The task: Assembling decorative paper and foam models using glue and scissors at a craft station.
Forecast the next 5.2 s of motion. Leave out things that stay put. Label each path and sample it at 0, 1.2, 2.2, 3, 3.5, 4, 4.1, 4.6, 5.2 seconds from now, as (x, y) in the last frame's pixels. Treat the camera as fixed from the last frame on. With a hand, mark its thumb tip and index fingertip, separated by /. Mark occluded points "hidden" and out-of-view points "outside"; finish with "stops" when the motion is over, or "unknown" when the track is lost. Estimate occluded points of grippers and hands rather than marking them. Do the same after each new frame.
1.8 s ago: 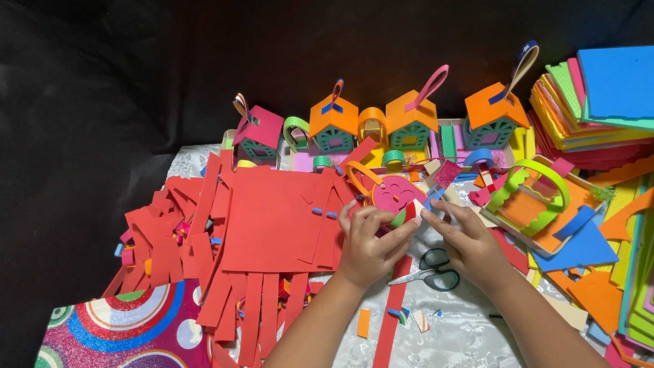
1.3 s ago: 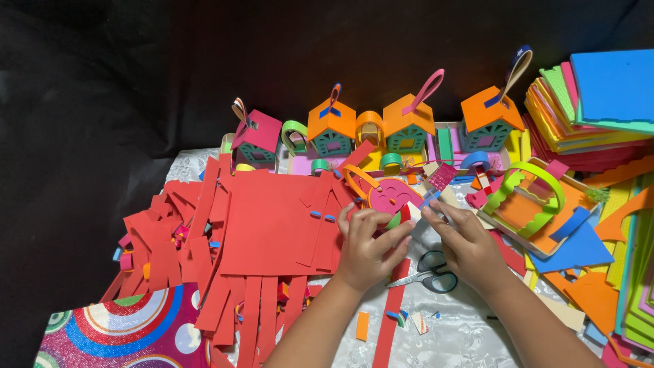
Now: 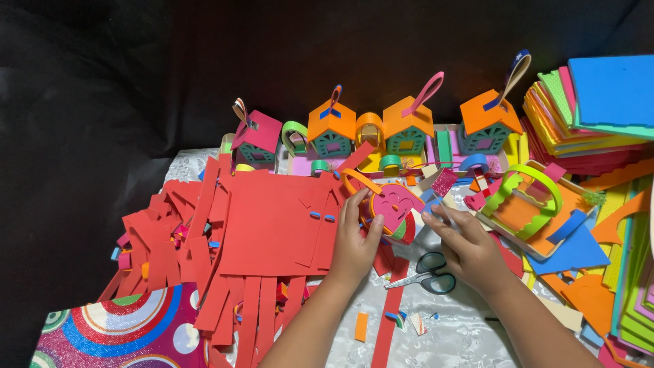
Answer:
blue-lined tray with orange and pink foam model: (402, 213) (397, 234) (384, 220) (390, 224) (416, 224) (412, 216) (401, 208) (393, 201) (353, 187)
left hand: (379, 217)/(367, 191) (359, 241)/(349, 199) (336, 223)/(324, 189) (345, 229)/(334, 194) (365, 270)/(344, 180) (400, 258)/(343, 183) (392, 244)/(333, 181) (388, 238)/(327, 184) (337, 207)/(304, 184)
right hand: (445, 229)/(423, 219) (449, 203)/(452, 194) (449, 200)/(471, 171) (475, 226)/(446, 193) (465, 208)/(442, 182) (491, 207)/(455, 181) (486, 219)/(459, 186) (438, 245)/(431, 218) (428, 271)/(430, 256)

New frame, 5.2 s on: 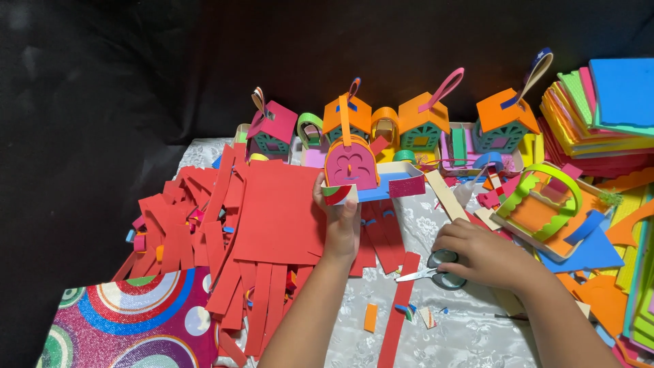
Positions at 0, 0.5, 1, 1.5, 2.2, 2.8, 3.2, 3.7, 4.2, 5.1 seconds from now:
blue-lined tray with orange and pink foam model: (370, 180) (370, 181) (401, 193) (402, 195) (417, 205) stops
dark-handled scissors: (436, 271) (434, 275) (454, 243) (458, 238) (455, 242) stops
left hand: (354, 199)/(320, 175) (352, 200)/(326, 176) (396, 227)/(354, 179) (398, 228)/(356, 182) (415, 248)/(375, 206) (415, 250)/(375, 206) (415, 251)/(376, 207) stops
right hand: (440, 267)/(443, 253) (447, 281)/(443, 271) (462, 256)/(450, 235) (468, 254)/(458, 229) (466, 262)/(456, 234) (466, 263)/(453, 238) (466, 264)/(453, 238) (468, 264)/(453, 239) (470, 266)/(453, 242) (468, 259)/(457, 243)

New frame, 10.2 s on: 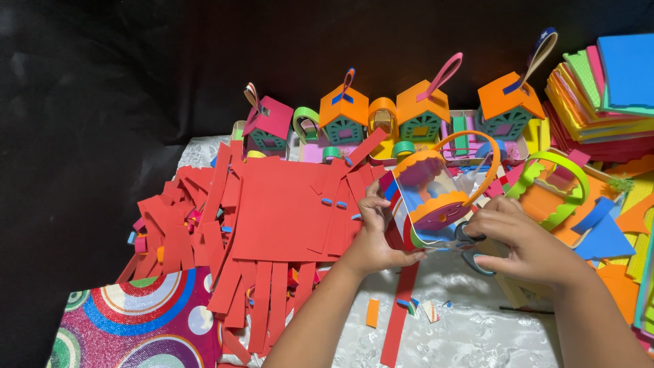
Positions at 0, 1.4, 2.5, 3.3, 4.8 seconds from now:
blue-lined tray with orange and pink foam model: (429, 205) (412, 199) (407, 197) (422, 203) (425, 204)
left hand: (422, 253)/(387, 207) (415, 249)/(374, 206) (420, 246)/(370, 209) (421, 255)/(380, 208) (425, 255)/(382, 210)

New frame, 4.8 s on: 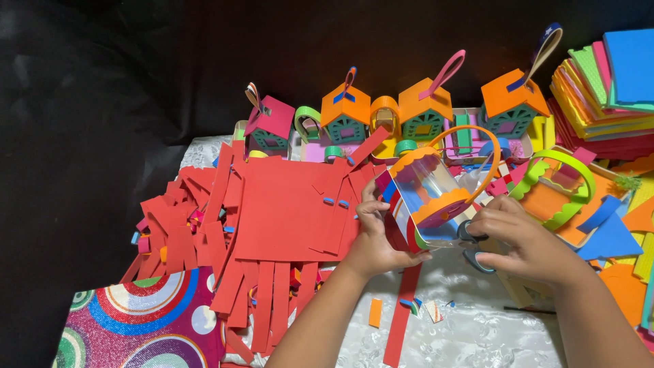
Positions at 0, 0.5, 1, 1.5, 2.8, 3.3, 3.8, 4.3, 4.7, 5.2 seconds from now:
blue-lined tray with orange and pink foam model: (428, 202) (426, 203) (432, 202) (431, 203) (417, 199) (390, 192) (395, 217) (436, 255) (412, 223) (408, 217)
dark-handled scissors: (465, 243) (475, 236) (465, 243) (466, 246) (482, 221) (475, 213) (457, 255) (460, 252) (464, 249) (469, 245)
left hand: (428, 254)/(384, 209) (409, 237)/(381, 201) (423, 246)/(390, 205) (426, 248)/(390, 205) (426, 251)/(381, 207) (419, 239)/(363, 215) (385, 265)/(345, 223) (390, 304)/(394, 285) (385, 269)/(368, 233) (384, 254)/(368, 226)
right hand: (475, 257)/(470, 241) (489, 251)/(479, 234) (477, 258)/(468, 243) (475, 256)/(472, 250) (484, 228)/(486, 212) (477, 218)/(478, 205) (460, 237)/(462, 227) (467, 265)/(481, 226) (449, 246)/(459, 212) (434, 237)/(452, 206)

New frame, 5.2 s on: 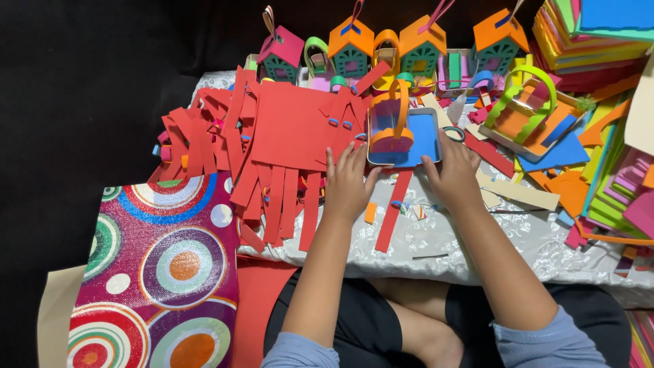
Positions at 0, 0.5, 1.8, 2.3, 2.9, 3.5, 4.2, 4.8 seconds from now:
orange-lined tray with lime green foam model: (531, 112) (531, 112) (530, 111) (592, 112) outside stops
small blue foam sheet: (558, 152) (558, 152) (558, 152) (558, 152) (558, 152) (541, 111) (549, 106) (549, 106)
beige paper strips: (521, 194) (521, 194) (521, 194) (521, 194) (521, 194) (521, 194) (519, 195) (556, 128)
right hand: (424, 156)/(440, 132) (412, 164)/(441, 130) (564, 85)/(562, 79) unknown

